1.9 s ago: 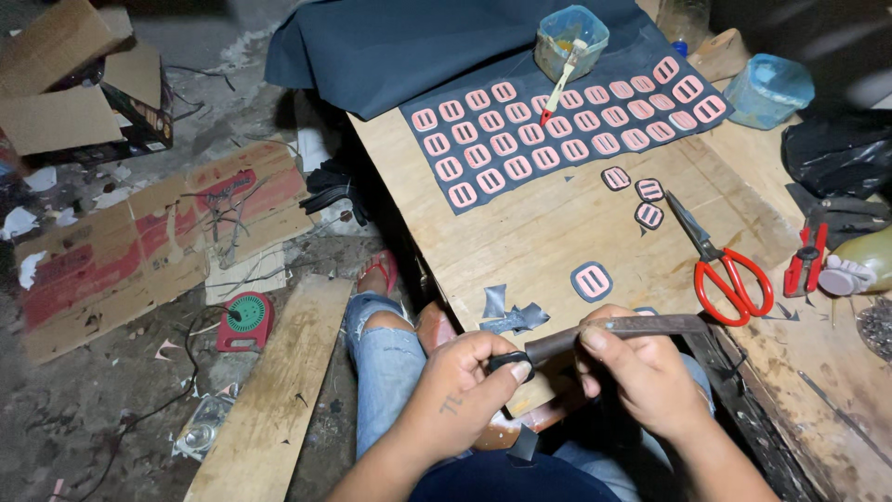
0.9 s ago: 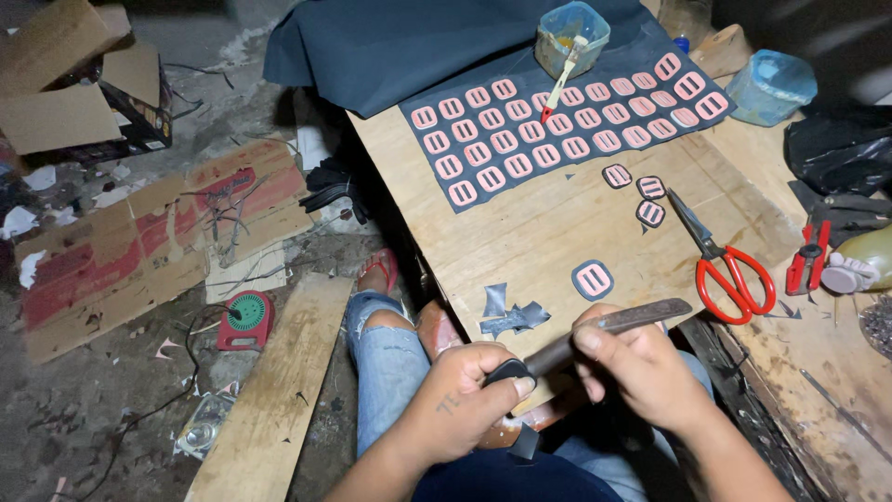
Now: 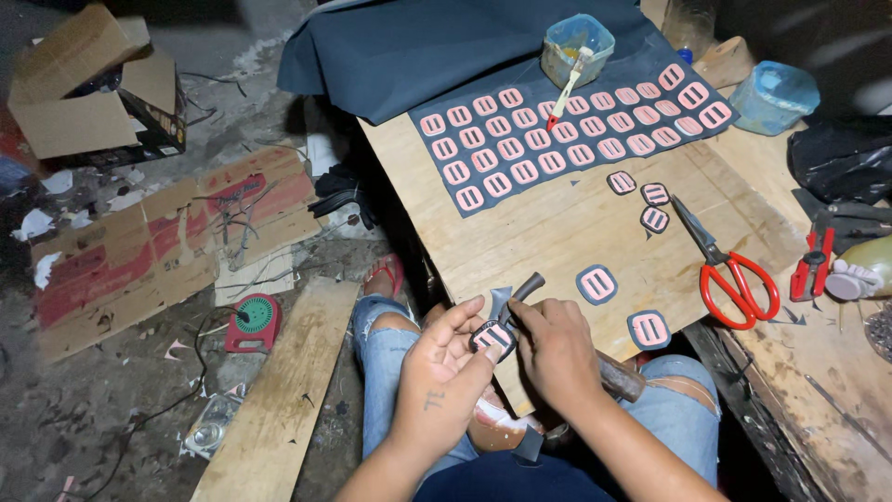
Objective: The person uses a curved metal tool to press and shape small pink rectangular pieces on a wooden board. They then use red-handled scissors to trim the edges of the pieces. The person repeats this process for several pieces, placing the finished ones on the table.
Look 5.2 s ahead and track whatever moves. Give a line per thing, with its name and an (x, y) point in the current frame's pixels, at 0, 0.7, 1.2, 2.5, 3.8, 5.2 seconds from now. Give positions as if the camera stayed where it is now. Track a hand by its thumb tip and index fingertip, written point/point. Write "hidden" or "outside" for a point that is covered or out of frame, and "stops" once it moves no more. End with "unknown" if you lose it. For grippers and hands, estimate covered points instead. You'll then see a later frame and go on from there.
wooden-handled metal hammer: (602, 368) (550, 331) (550, 331) (550, 331) (550, 331) (541, 310)
pink buckle with dark fabric backing: (493, 340) (524, 351) (542, 343) (524, 371) (661, 230) (661, 230)
pink buckle with dark fabric backing: (596, 284) (596, 284) (596, 284) (596, 284) (531, 355) (455, 298)
left hand: (490, 353)/(484, 306) (519, 366)/(515, 334) (519, 361)/(515, 330) (509, 351)/(519, 346) (515, 344)/(523, 344) (450, 292)/(450, 284)
right hand: (522, 337)/(512, 302) (538, 352)/(535, 355) (557, 364)/(548, 346) (537, 372)/(533, 363) (532, 372)/(529, 349) (516, 327)/(521, 305)

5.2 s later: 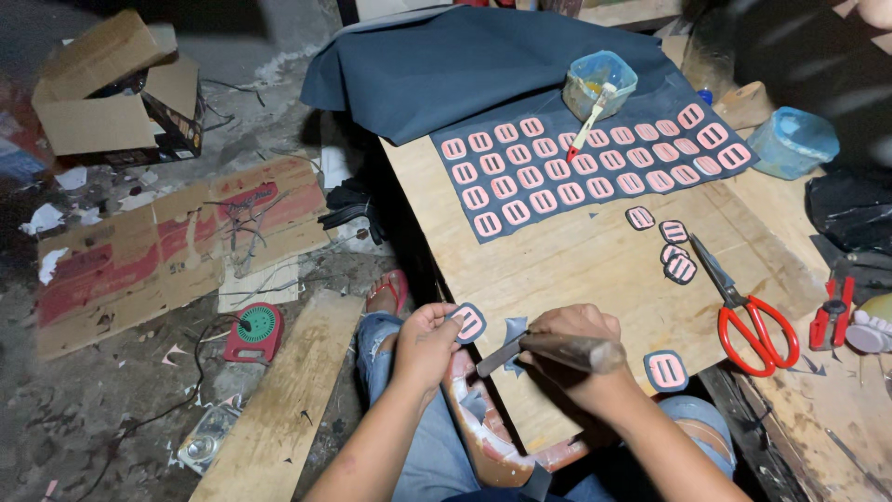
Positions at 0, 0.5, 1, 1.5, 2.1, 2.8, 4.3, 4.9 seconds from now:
wooden-handled metal hammer: (564, 349) (456, 259) (464, 265) (480, 261) (474, 257) (469, 247) (470, 252) (466, 254)
right hand: (530, 359)/(536, 337) (478, 306)/(500, 289) (487, 316)/(505, 297) (491, 316)/(506, 296) (490, 312)/(503, 295) (484, 304)/(500, 289) (492, 309)/(499, 288) (489, 311)/(504, 293)

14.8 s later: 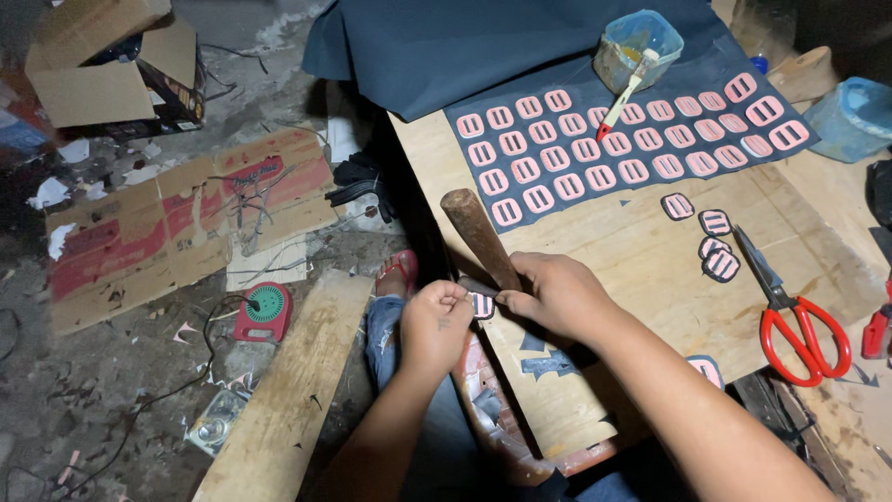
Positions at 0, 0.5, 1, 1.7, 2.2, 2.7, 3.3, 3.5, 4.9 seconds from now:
wooden-handled metal hammer: (484, 243) (489, 243) (486, 241) (497, 248) (490, 248) (491, 251) (481, 241) (480, 249) (600, 380)
right hand: (505, 302)/(505, 278) (506, 302)/(508, 278) (509, 301)/(510, 279) (512, 304)/(517, 283) (514, 306)/(517, 283) (513, 306)/(519, 284) (509, 300)/(515, 276) (511, 303)/(521, 279) (597, 412)/(591, 341)

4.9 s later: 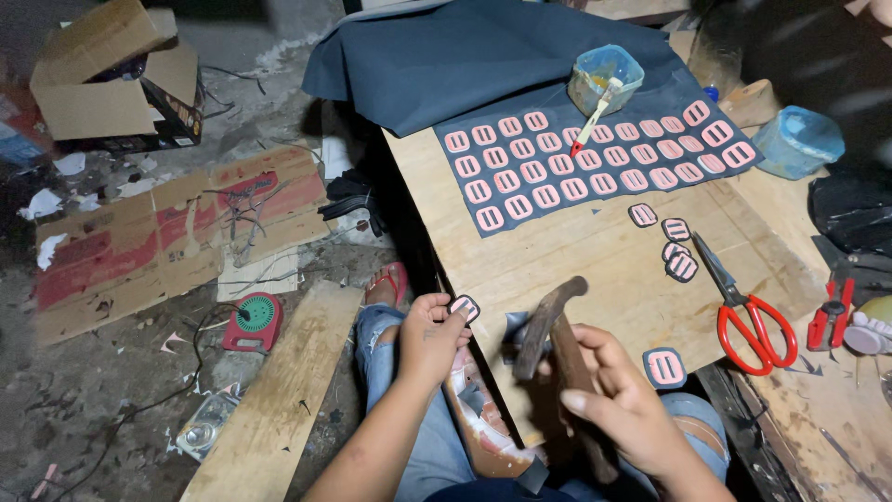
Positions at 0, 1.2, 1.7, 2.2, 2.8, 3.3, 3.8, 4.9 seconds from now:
wooden-handled metal hammer: (573, 370) (503, 309) (496, 315) (493, 312) (503, 316) (498, 323) (578, 379) (585, 390)
pink buckle with dark fabric backing: (464, 310) (463, 314) (458, 313) (456, 312) (455, 313) (461, 317) (466, 329) (487, 330)
left hand: (466, 308)/(453, 295) (463, 311)/(451, 309) (455, 313)/(450, 302) (457, 307)/(448, 299) (453, 310)/(445, 305) (457, 309)/(448, 305) (468, 330)/(447, 299) (493, 331)/(484, 307)
right hand: (570, 398)/(565, 335) (505, 330)/(508, 295) (495, 333)/(499, 295) (494, 334)/(496, 296) (505, 333)/(508, 294) (502, 346)/(503, 308) (578, 372)/(581, 325) (589, 388)/(583, 343)

